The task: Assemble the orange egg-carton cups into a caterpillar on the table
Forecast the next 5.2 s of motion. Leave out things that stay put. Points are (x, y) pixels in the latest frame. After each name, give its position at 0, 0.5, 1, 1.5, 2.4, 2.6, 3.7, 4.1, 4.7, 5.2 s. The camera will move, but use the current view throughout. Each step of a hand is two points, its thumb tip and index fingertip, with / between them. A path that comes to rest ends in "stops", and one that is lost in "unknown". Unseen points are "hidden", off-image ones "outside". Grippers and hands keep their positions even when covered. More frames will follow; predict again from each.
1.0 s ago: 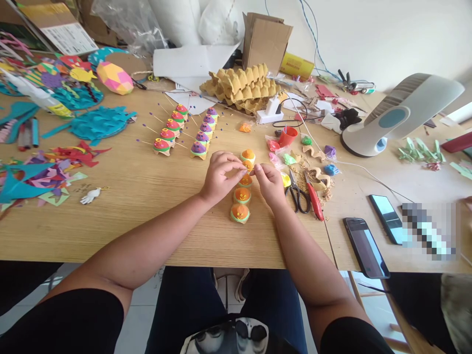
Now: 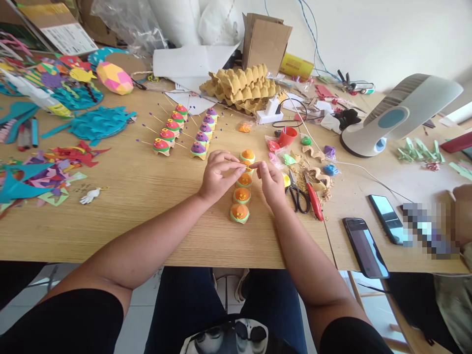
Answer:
right hand: (260, 161)/(249, 171) (248, 168)/(245, 174) (249, 168)/(245, 174) (248, 168)/(247, 170) (257, 161)/(251, 171) (257, 162)/(253, 169) (255, 162)/(249, 173) (249, 167)/(246, 177) stops

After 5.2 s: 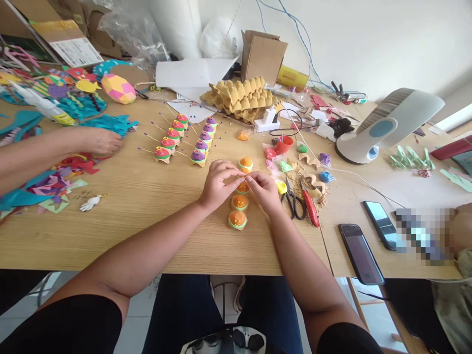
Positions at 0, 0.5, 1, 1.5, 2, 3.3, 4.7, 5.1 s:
small orange clay piece: (246, 177) (246, 177) (247, 175) (246, 177) (246, 176) (254, 173) (249, 177) (248, 178)
right hand: (246, 176)/(244, 181) (246, 176)/(244, 180) (248, 175)/(245, 180) (247, 176)/(243, 182) (247, 178)/(245, 182) (254, 172)/(255, 175) (249, 174)/(247, 189) (252, 173)/(245, 186)

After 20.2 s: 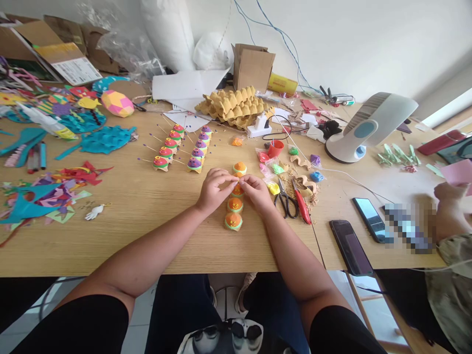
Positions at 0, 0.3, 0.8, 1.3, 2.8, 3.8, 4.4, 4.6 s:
right hand: (239, 181)/(239, 183) (239, 181)/(239, 183) (240, 181)/(239, 182) (238, 182)/(238, 183) (246, 174)/(246, 177) (242, 176)/(241, 180) stops

